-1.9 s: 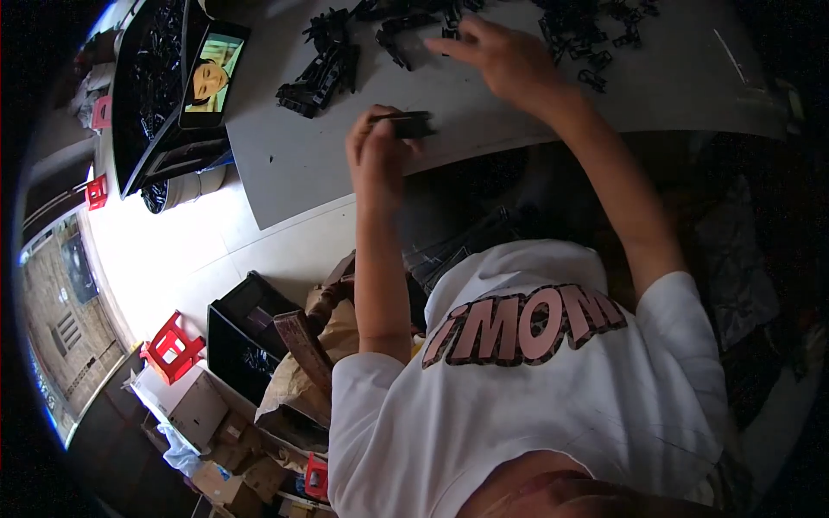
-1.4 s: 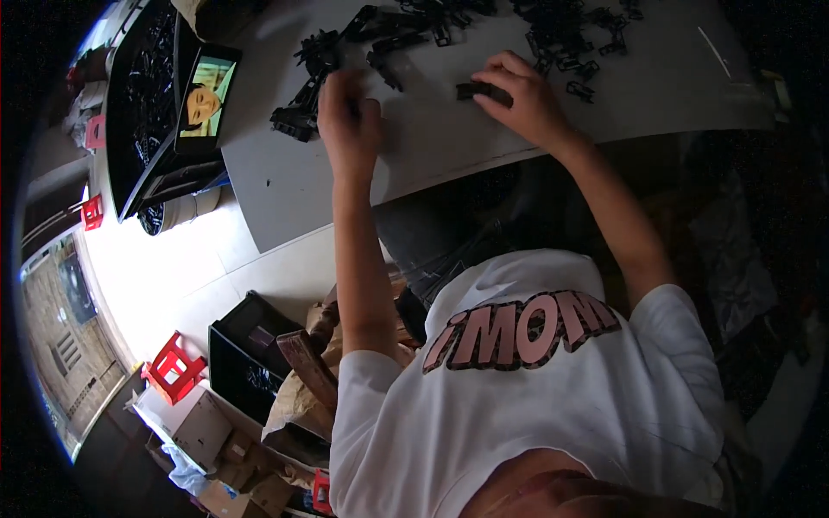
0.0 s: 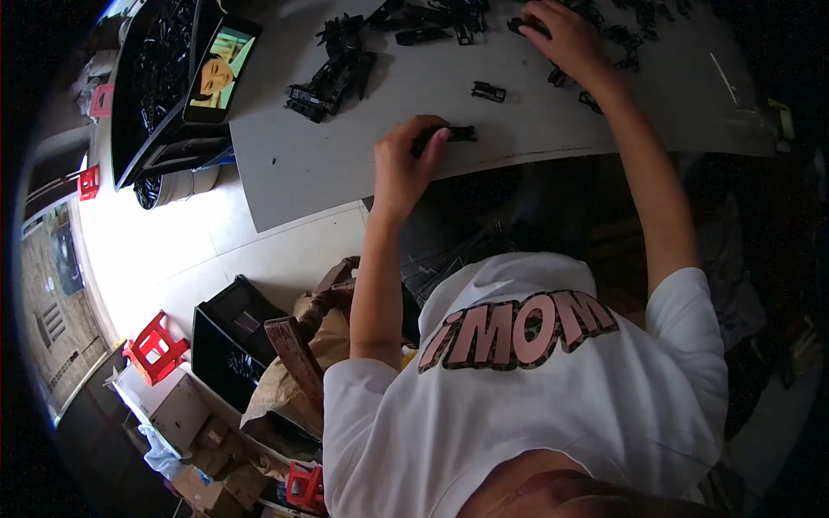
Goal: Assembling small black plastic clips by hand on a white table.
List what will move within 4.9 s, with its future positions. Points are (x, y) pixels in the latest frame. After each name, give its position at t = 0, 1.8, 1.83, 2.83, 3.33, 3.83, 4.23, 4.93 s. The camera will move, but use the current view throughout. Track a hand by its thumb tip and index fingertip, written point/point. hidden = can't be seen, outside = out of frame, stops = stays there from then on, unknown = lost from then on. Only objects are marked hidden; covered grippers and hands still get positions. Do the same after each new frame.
long black clip lever: (447, 135) (438, 134) (438, 133) (430, 132) hidden hidden hidden hidden
small black clip insert: (488, 92) (473, 122) (472, 124) hidden hidden hidden hidden hidden
black clip cover: (527, 26) (482, 115) (481, 118) hidden hidden hidden hidden hidden
long black clip lever: (422, 35) (422, 35) (422, 35) (422, 35) (425, 51) (436, 122) (445, 130) (440, 134)
small black clip insert: (589, 101) (589, 101) (589, 101) (588, 105) (506, 108) (506, 108) (506, 108) (477, 130)
black clip cover: hidden hidden hidden hidden hidden (506, 46) (517, 67) (490, 128)
left hand: (443, 134)/(440, 124) (449, 141)/(444, 119) (450, 141)/(444, 119) (444, 110)/(438, 114) (413, 57)/(412, 46) (427, 127)/(428, 111) (448, 139)/(442, 119) (450, 139)/(448, 121)
right hand: (526, 29)/(528, 15) (480, 123)/(476, 100) (479, 128)/(475, 105) (593, 110)/(595, 97) (515, 92)/(523, 74) (493, 47)/(492, 36) (512, 72)/(522, 56) (490, 135)/(490, 114)

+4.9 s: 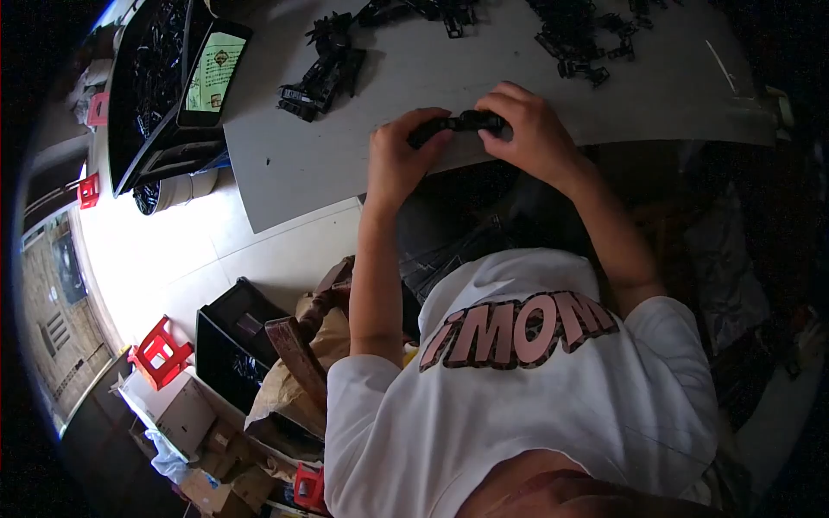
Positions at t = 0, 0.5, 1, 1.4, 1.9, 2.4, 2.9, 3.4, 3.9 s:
long black clip lever: (434, 128) (466, 140) hidden hidden hidden hidden hidden hidden hidden
long black clip lever: hidden hidden hidden (384, 73) (427, 108) (436, 113) (435, 106) (445, 120) (471, 135)
small black clip insert: hidden hidden hidden (479, 21) (491, 57) (485, 96) (485, 96) (485, 96) (500, 93)
black clip cover: hidden hidden hidden hidden hidden outside (504, 53) (508, 74) (517, 91)
left hand: (444, 134)/(442, 116) (467, 138)/(463, 114) (394, 88)/(383, 70) (377, 89)/(368, 77) (434, 112)/(429, 89) (433, 115)/(431, 101) (431, 119)/(424, 98) (440, 127)/(440, 112) (474, 143)/(470, 126)
right hand: (485, 128)/(484, 106) (492, 150)/(496, 130) (522, 172)/(521, 155) (472, 25)/(475, 13) (488, 59)/(487, 48) outside (513, 61)/(501, 40) (508, 85)/(505, 63) (518, 101)/(524, 80)

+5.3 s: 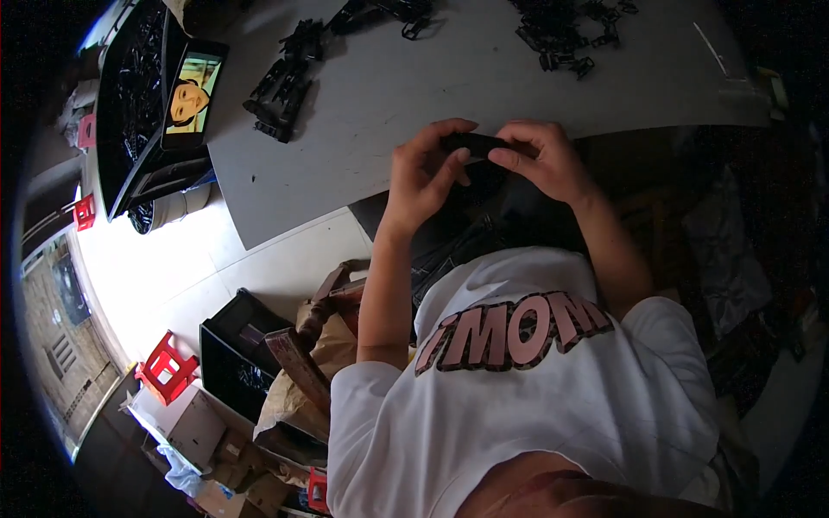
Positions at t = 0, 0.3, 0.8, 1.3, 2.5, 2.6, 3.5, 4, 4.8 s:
long black clip lever: (474, 144) (401, 158) hidden hidden hidden hidden hidden hidden hidden
long black clip lever: hidden hidden (272, 142) (295, 148) (442, 132) (442, 133) (425, 140) (420, 139) (321, 156)
small black clip insert: hidden (584, 72) (447, 76) (444, 83) (444, 83) (444, 83) (454, 95) (438, 136) hidden
black clip cover: hidden hidden hidden outside (489, 67) (483, 70) (472, 87) (458, 129) hidden
left hand: (467, 152)/(468, 126) (397, 138)/(403, 137) (291, 141)/(276, 141) (305, 165)/(293, 162) (433, 149)/(434, 123) (433, 150)/(434, 124) (426, 151)/(422, 127) (434, 145)/(427, 120) (308, 131)/(301, 128)
right hand: (496, 164)/(494, 155) (596, 77)/(591, 58) (456, 65)/(466, 54) outside (502, 70)/(488, 45) (497, 72)/(480, 49) (477, 96)/(469, 78) (463, 139)/(445, 119) (392, 83)/(392, 66)

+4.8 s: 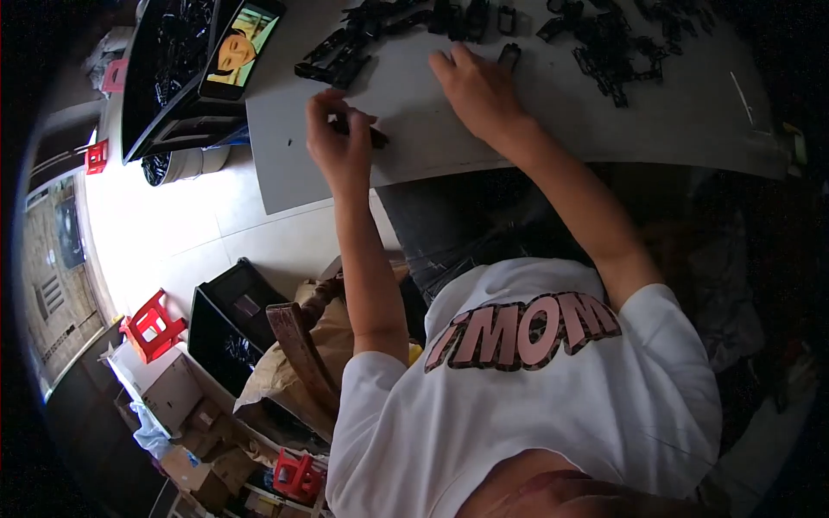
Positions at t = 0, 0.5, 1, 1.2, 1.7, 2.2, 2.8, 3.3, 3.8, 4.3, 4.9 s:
long black clip lever: (351, 71) (357, 81) (434, 144) (444, 145) (440, 146) (464, 141) (498, 175) hidden hidden hidden hidden
small black clip insert: (451, 58) (490, 114) (486, 115) (487, 114) (473, 143) hidden hidden hidden hidden hidden hidden
black clip cover: (508, 58) (506, 59) (499, 114) (495, 113) (486, 142) (492, 143) hidden hidden hidden hidden hidden
small black clip insert: hidden hidden hidden hidden hidden hidden hidden hidden (491, 84) (518, 80) (504, 90)
small black clip insert: hidden hidden hidden hidden hidden hidden hidden hidden (484, 91) (470, 100) (495, 117)
left hand: (354, 104)/(347, 100) (356, 94)/(343, 88) (428, 155)/(426, 133) (441, 157)/(437, 134) (458, 153)/(451, 128) (471, 138)/(469, 121) (503, 177)/(501, 153) (460, 128)/(457, 105) (472, 92)/(465, 82) (465, 95)/(466, 85) (494, 131)/(489, 107)
right hand: (443, 75)/(447, 59) (499, 73)/(522, 72) (496, 124)/(492, 100) (494, 123)/(488, 100) (486, 148)/(474, 125) (494, 152)/(483, 127) (499, 129)/(508, 118) (481, 44)/(486, 39) (503, 86)/(505, 85) (529, 76)/(535, 59) (508, 69)/(511, 56)

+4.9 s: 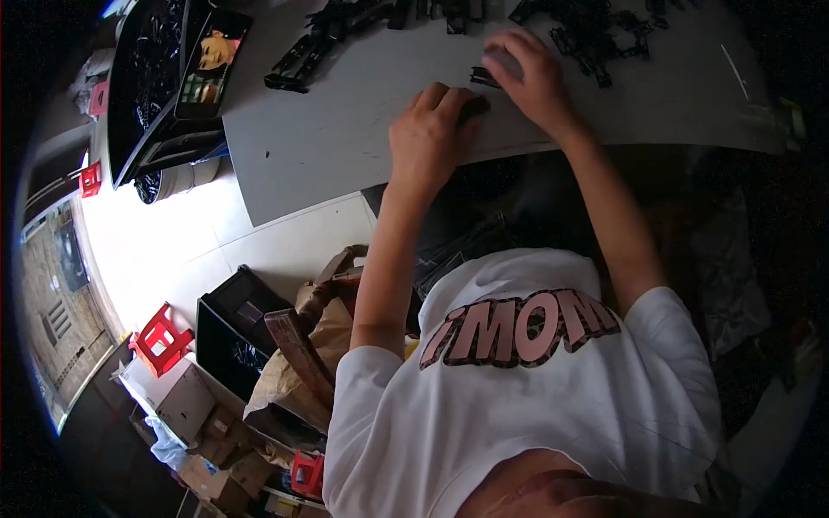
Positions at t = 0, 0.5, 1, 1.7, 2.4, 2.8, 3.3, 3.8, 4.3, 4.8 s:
small black clip insert: (486, 78) (491, 77) (491, 77) (477, 106) hidden hidden hidden hidden hidden hidden
small black clip insert: (475, 107) (463, 98) (463, 98) (463, 98) (463, 98) (463, 98) (463, 98) (463, 96) (474, 89) (451, 120)
black clip cover: hidden (513, 31) (533, 68) (491, 104) (479, 139) hidden hidden hidden hidden hidden
long black clip lever: hidden hidden (357, 82) (450, 138) (455, 141) (447, 135) hidden hidden hidden hidden
long black clip lever: hidden hidden (286, 81) (286, 81) (286, 81) (286, 81) (279, 75) (387, 103) (427, 120) (420, 127)
black clip cover: hidden hidden hidden hidden hidden hidden (484, 44) (470, 96) (482, 90) (467, 120)
left hand: (477, 122)/(470, 98) (338, 63)/(323, 40) (357, 90)/(341, 61) (441, 151)/(435, 125) (465, 149)/(461, 128) (422, 134)/(424, 121) (294, 72)/(267, 60) (393, 95)/(382, 76) (428, 130)/(421, 104) (433, 131)/(428, 106)
right hand: (486, 57)/(488, 43) (513, 37)/(512, 25) (531, 70)/(536, 52) (493, 108)/(489, 86) (490, 150)/(478, 126) (459, 147)/(474, 138) (467, 48)/(484, 30) (463, 107)/(474, 83) (478, 100)/(485, 70) (468, 129)/(454, 105)

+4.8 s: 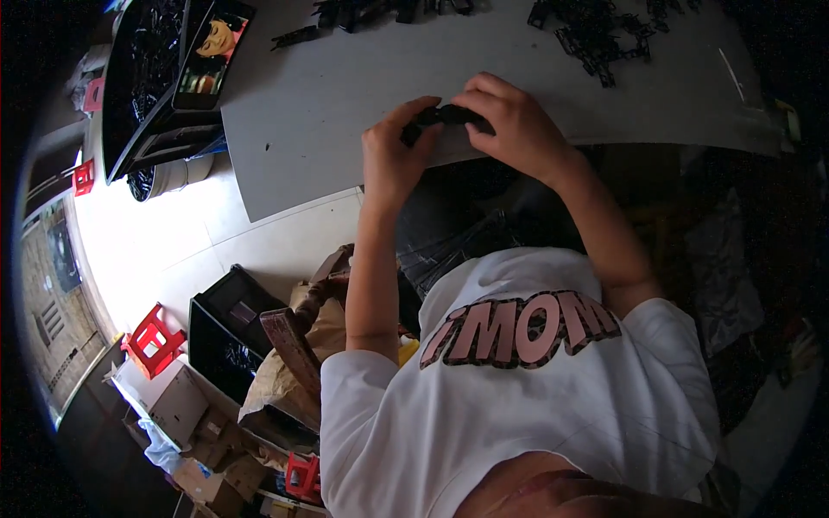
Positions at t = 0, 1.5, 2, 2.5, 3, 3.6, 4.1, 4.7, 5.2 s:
long black clip lever: hidden outside (394, 42) (413, 92) (427, 93) (426, 100) (469, 115) (506, 167) hidden
small black clip insert: hidden (466, 50) (465, 55) (461, 52) (454, 71) (451, 92) hidden hidden hidden
black clip cover: hidden (530, 77) (483, 52) (478, 50) (466, 68) (467, 92) hidden hidden hidden
left hand: (435, 127)/(431, 102) (410, 12)/(387, 5) (387, 60)/(369, 53) (399, 103)/(394, 83) (423, 101)/(411, 82) (441, 103)/(427, 82) (464, 119)/(457, 97) (498, 166)/(507, 149) (435, 144)/(442, 132)
right hand: (470, 125)/(458, 101) (523, 78)/(525, 55) (486, 55)/(466, 37) (478, 54)/(461, 34) (466, 71)/(456, 51) (468, 100)/(452, 78) (492, 143)/(487, 117) (523, 171)/(530, 160) (514, 74)/(509, 52)

